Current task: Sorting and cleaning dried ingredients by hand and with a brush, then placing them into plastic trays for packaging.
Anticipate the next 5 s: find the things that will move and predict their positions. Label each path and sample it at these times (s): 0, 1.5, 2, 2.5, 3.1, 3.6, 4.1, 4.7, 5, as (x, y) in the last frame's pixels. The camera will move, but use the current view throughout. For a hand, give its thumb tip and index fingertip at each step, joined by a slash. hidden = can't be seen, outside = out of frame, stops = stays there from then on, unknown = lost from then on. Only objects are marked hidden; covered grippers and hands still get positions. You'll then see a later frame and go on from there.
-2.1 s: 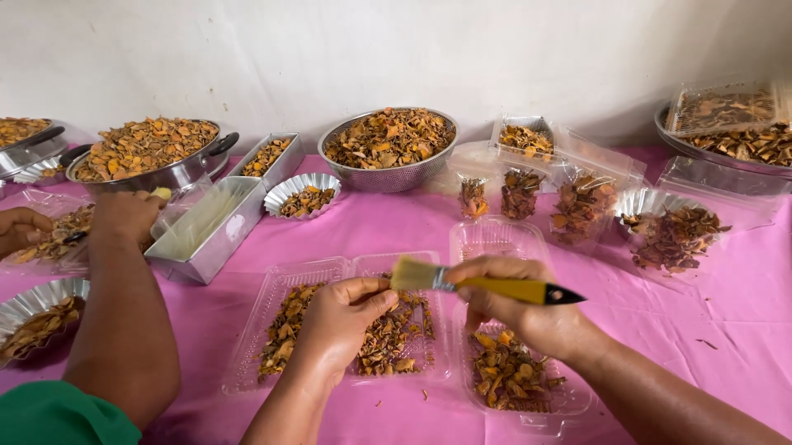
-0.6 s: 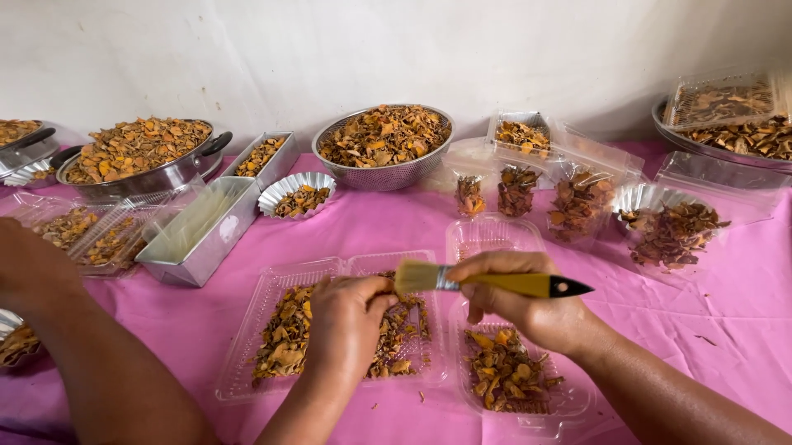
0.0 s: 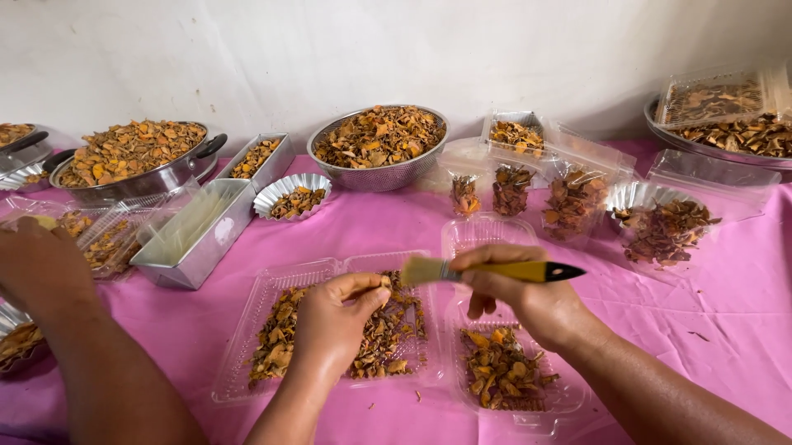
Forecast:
yellow-handled paintbrush: (491, 271) (548, 225) (538, 237) (528, 249) (519, 259) (517, 262) (516, 263) (512, 268) (511, 269)
dried orange slice: (385, 282) (433, 286) hidden hidden hidden hidden hidden hidden hidden
left hand: (389, 296)/(387, 281) (437, 302)/(432, 285) (446, 327)/(506, 307) (466, 328)/(493, 308) (370, 342)/(393, 317) (357, 342)/(388, 339) (381, 363)/(384, 360) (358, 351)/(378, 358) (365, 349)/(384, 353)
right hand: (468, 281)/(455, 273) (517, 225)/(508, 217) (509, 242)/(498, 234) (499, 255)/(489, 247) (492, 264)/(479, 255) (490, 266)/(475, 258) (490, 267)/(475, 260) (486, 274)/(471, 265) (485, 275)/(470, 266)

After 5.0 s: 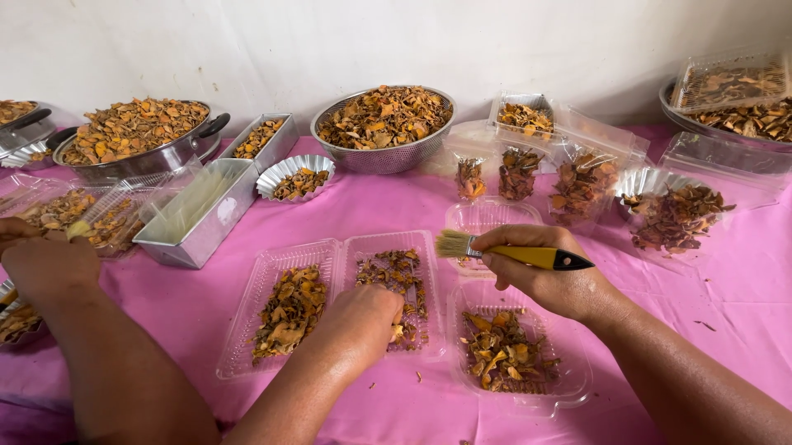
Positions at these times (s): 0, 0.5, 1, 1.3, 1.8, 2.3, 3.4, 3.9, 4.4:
yellow-handled paintbrush: (514, 253) (512, 254) (511, 256) (493, 269) (478, 289) (480, 280) (499, 262) (499, 263) (488, 290)
dried orange slice: hidden hidden (394, 314) (386, 278) (378, 272) (383, 272) (391, 279) (397, 286) hidden
left hand: (365, 331)/(383, 336) (360, 330)/(378, 337) (386, 317)/(390, 328) (391, 288)/(389, 272) (382, 283)/(383, 268) (388, 285)/(389, 268) (388, 290)/(390, 278) (397, 298)/(399, 285) (387, 288)/(381, 222)
right hand: (487, 259)/(472, 250) (486, 260)/(471, 251) (483, 262)/(469, 252) (468, 277)/(452, 266) (459, 302)/(434, 291) (459, 293)/(437, 283) (477, 270)/(460, 256) (472, 269)/(457, 256) (476, 308)/(446, 297)

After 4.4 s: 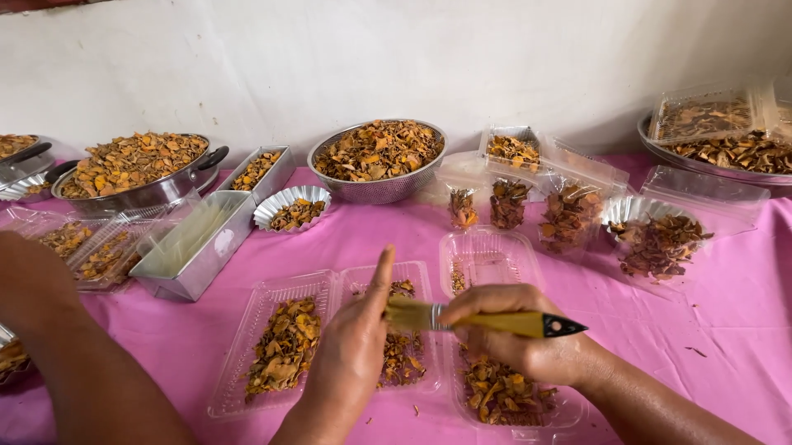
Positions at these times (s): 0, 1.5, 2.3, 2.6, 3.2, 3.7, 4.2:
yellow-handled paintbrush: (485, 320) (490, 297) (531, 261) (524, 263) (521, 270) (516, 275) (515, 278)
left hand: (386, 319)/(380, 254) (382, 313)/(367, 275) (475, 358)/(513, 358) (504, 443)/(501, 427) (414, 377)/(410, 331) (371, 361)/(415, 340) (397, 357)/(397, 357)
right hand: (474, 339)/(444, 328) (471, 308)/(451, 292) (500, 257)/(490, 244) (495, 263)/(483, 253) (492, 270)/(481, 258) (487, 275)/(476, 264) (485, 279)/(474, 267)

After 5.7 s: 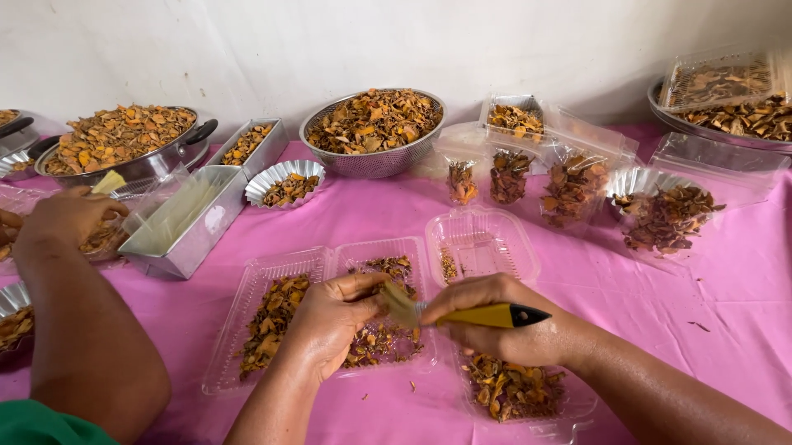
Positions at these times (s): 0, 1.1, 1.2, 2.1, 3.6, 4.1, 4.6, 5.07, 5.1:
yellow-handled paintbrush: (465, 315) (478, 298) (481, 281) (483, 268) (514, 246) (512, 262) (507, 266) (428, 246) (424, 246)
dried orange slice: (381, 294) (384, 288) (378, 284) (389, 287) (493, 321) hidden hidden hidden hidden
left hand: (388, 300)/(391, 277) (385, 294)/(387, 268) (381, 294)/(382, 265) (396, 299)/(395, 270) (503, 334)/(503, 311) (389, 287)/(426, 270) (372, 289)/(389, 264) (379, 289)/(400, 272) (379, 291)/(401, 274)
right hand: (442, 330)/(418, 324) (459, 312)/(436, 308) (460, 292)/(438, 278) (458, 275)/(439, 258) (492, 257)/(475, 247) (503, 274)/(505, 269) (501, 280)/(504, 273) (424, 258)/(412, 248) (419, 257)/(410, 246)

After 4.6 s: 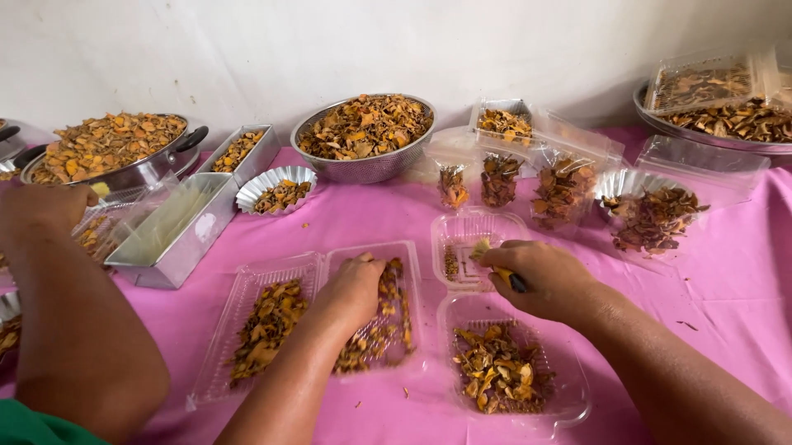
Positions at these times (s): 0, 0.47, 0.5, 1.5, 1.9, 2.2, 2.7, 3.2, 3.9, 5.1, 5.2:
yellow-handled paintbrush: (499, 268) (420, 250) (416, 250) (407, 252) (406, 256) (403, 254) (403, 256) (404, 257) (404, 254) (451, 254) (463, 262)
large clear clamshell tray: (316, 316) (316, 322) (314, 324) (323, 334) (320, 339) (319, 336) (317, 336) (323, 332) (328, 331) (319, 324) (319, 324)
left hand: (364, 293)/(381, 269) (371, 294)/(393, 276) (371, 295)/(393, 278) (386, 304)/(399, 289) (380, 310)/(394, 295) (375, 312)/(388, 303) (351, 307)/(370, 289) (366, 342)/(381, 350) (331, 355)/(398, 346) (368, 331)/(376, 317) (366, 324)/(371, 308)
right hand: (492, 282)/(496, 276) (416, 262)/(405, 252) (412, 261)/(402, 250) (414, 268)/(399, 261) (411, 271)/(399, 263) (414, 266)/(396, 263) (413, 269)/(397, 265) (417, 268)/(400, 263) (417, 267)/(400, 260) (427, 269)/(410, 256) (434, 280)/(419, 264)

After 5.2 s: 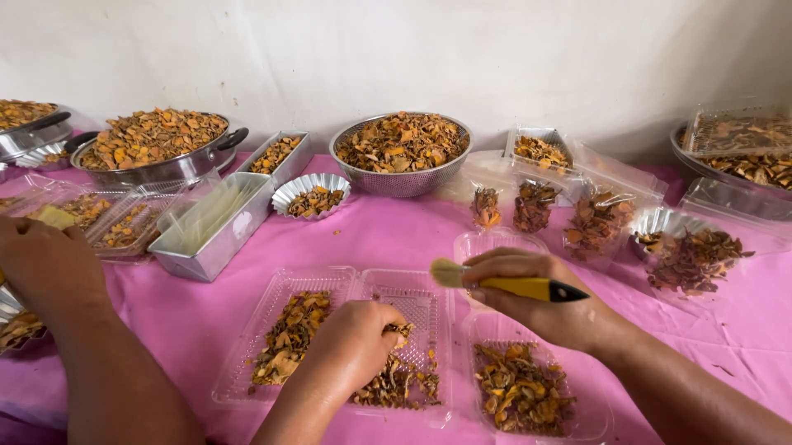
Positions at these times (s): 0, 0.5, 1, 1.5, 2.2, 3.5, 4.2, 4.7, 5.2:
yellow-handled paintbrush: (507, 284) (513, 314) (503, 288) (535, 273) (512, 272) (509, 268) (506, 275) (511, 268) (520, 252)
pinch of dried orange bits: (400, 330) (402, 318) (406, 288) (422, 250) (411, 274) (412, 280) (407, 283) (414, 280) (414, 277)
left hand: (397, 336)/(402, 320) (409, 325)/(403, 310) (407, 301)/(413, 296) (428, 255)/(429, 252) (410, 284)/(415, 288) (420, 276)/(425, 274) stops
right hand: (477, 299)/(462, 282) (480, 321)/(461, 301) (464, 294)/(455, 281) (500, 275)/(490, 261) (477, 276)/(466, 264) (476, 269)/(466, 252) (470, 285)/(461, 270) (477, 271)/(468, 251) (493, 257)/(480, 249)

